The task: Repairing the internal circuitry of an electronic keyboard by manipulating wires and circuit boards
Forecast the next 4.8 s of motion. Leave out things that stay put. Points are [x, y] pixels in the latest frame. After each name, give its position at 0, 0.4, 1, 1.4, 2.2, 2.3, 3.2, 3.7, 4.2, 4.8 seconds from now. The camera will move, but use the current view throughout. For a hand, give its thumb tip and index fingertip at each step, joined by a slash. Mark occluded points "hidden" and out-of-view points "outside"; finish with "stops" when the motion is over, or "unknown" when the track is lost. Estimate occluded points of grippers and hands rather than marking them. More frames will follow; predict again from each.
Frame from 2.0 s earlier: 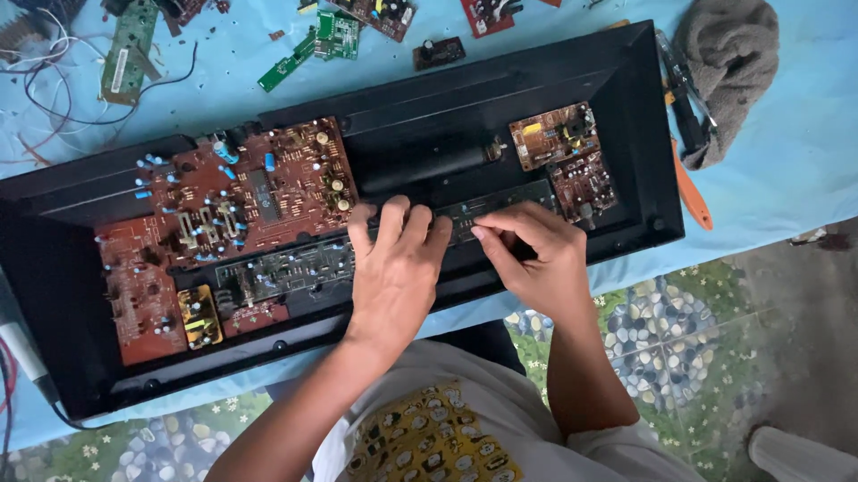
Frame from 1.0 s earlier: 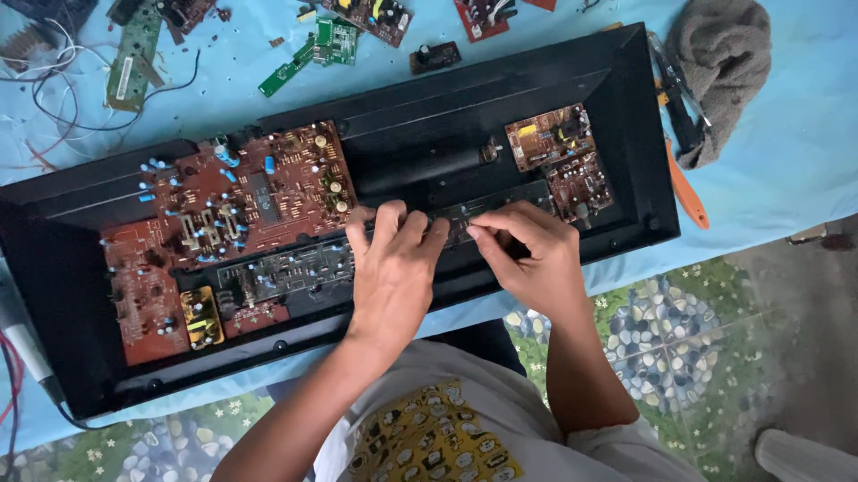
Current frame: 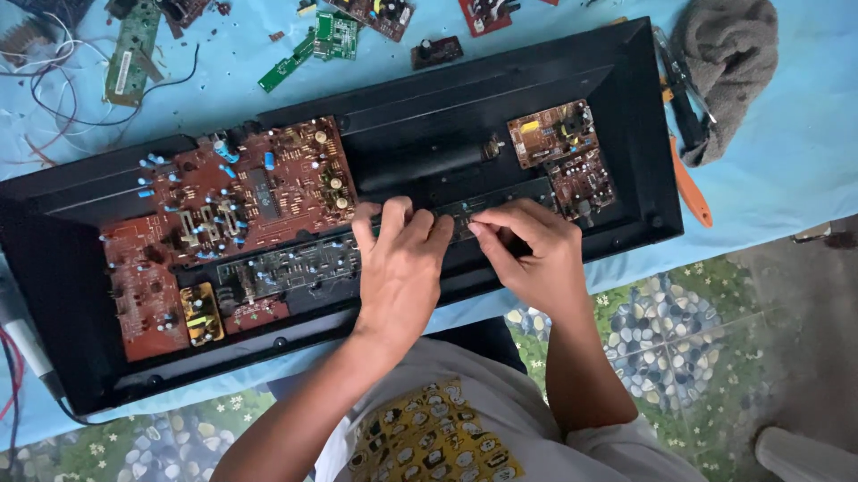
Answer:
left hand: [433, 236]/[444, 230] [431, 235]/[444, 232] [434, 232]/[443, 230] [449, 234]/[450, 211] [165, 393]/[173, 356] [134, 418]/[148, 382] outside [27, 404]/[48, 356] [108, 350]/[115, 318] [96, 364]/[97, 328]
right hand: [474, 221]/[474, 218] [471, 220]/[474, 216] [470, 221]/[474, 218] [472, 221]/[474, 217] [478, 230]/[478, 228] [479, 233]/[478, 229] [444, 322]/[433, 312] [476, 8]/outside outside outside

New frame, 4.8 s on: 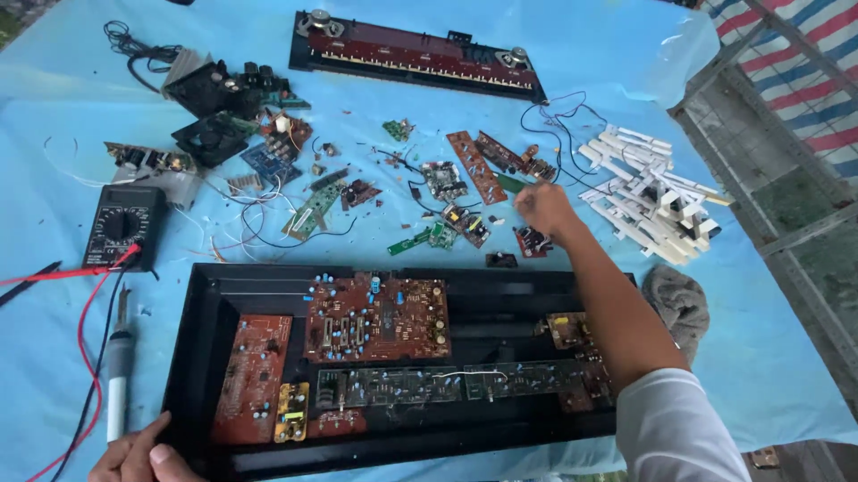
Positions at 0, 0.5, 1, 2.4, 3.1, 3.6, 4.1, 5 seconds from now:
thin reddish-brown wire: hidden [542, 180] [482, 383] outside outside outside outside outside
left hand: [158, 446]/[165, 410] [207, 440]/[195, 411] [435, 423]/[432, 393] outside outside outside outside outside
right hand: [519, 203]/[516, 207] [567, 174]/[561, 175] [529, 356]/[522, 355] outside outside [612, 408]/[614, 389] [617, 399]/[611, 380] [588, 441]/[583, 433]

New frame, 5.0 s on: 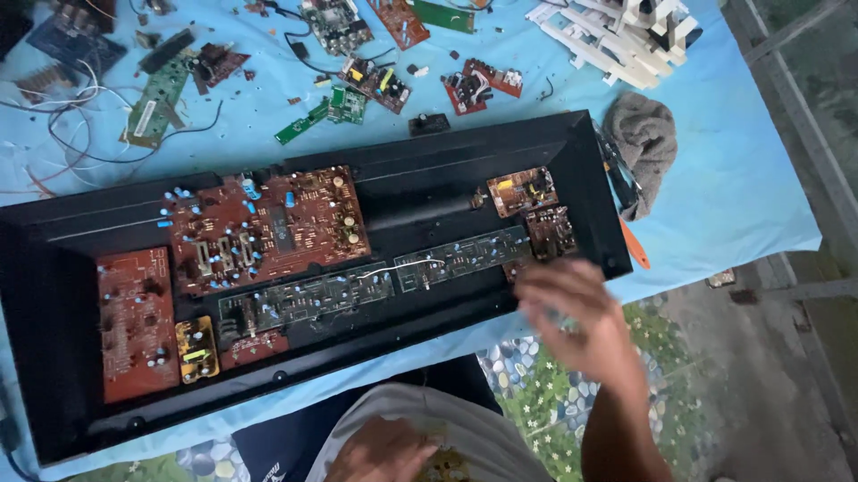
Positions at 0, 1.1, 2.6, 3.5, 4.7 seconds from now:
thin reddish-brown wire: [425, 399] [458, 390] [422, 430] [562, 194] [553, 214]
left hand: [432, 447]/[424, 439] [397, 440]/[400, 430] [380, 430]/[380, 449] [358, 414]/[353, 415] [320, 398]/[309, 388]
right hand: [527, 312]/[520, 306] [489, 370]/[489, 363] [445, 418]/[441, 414] [591, 195]/[589, 196] [579, 213]/[579, 210]

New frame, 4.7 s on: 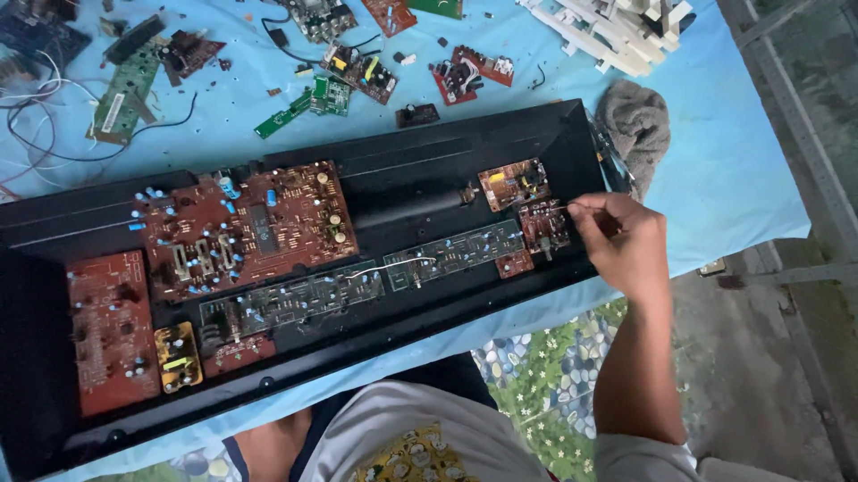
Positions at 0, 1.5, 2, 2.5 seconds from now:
thin reddish-brown wire: [550, 209] [546, 207] [557, 191] [564, 178]
right hand: [576, 207]/[576, 204] [570, 206]/[567, 202] [581, 195]/[586, 189] [590, 183]/[593, 183]

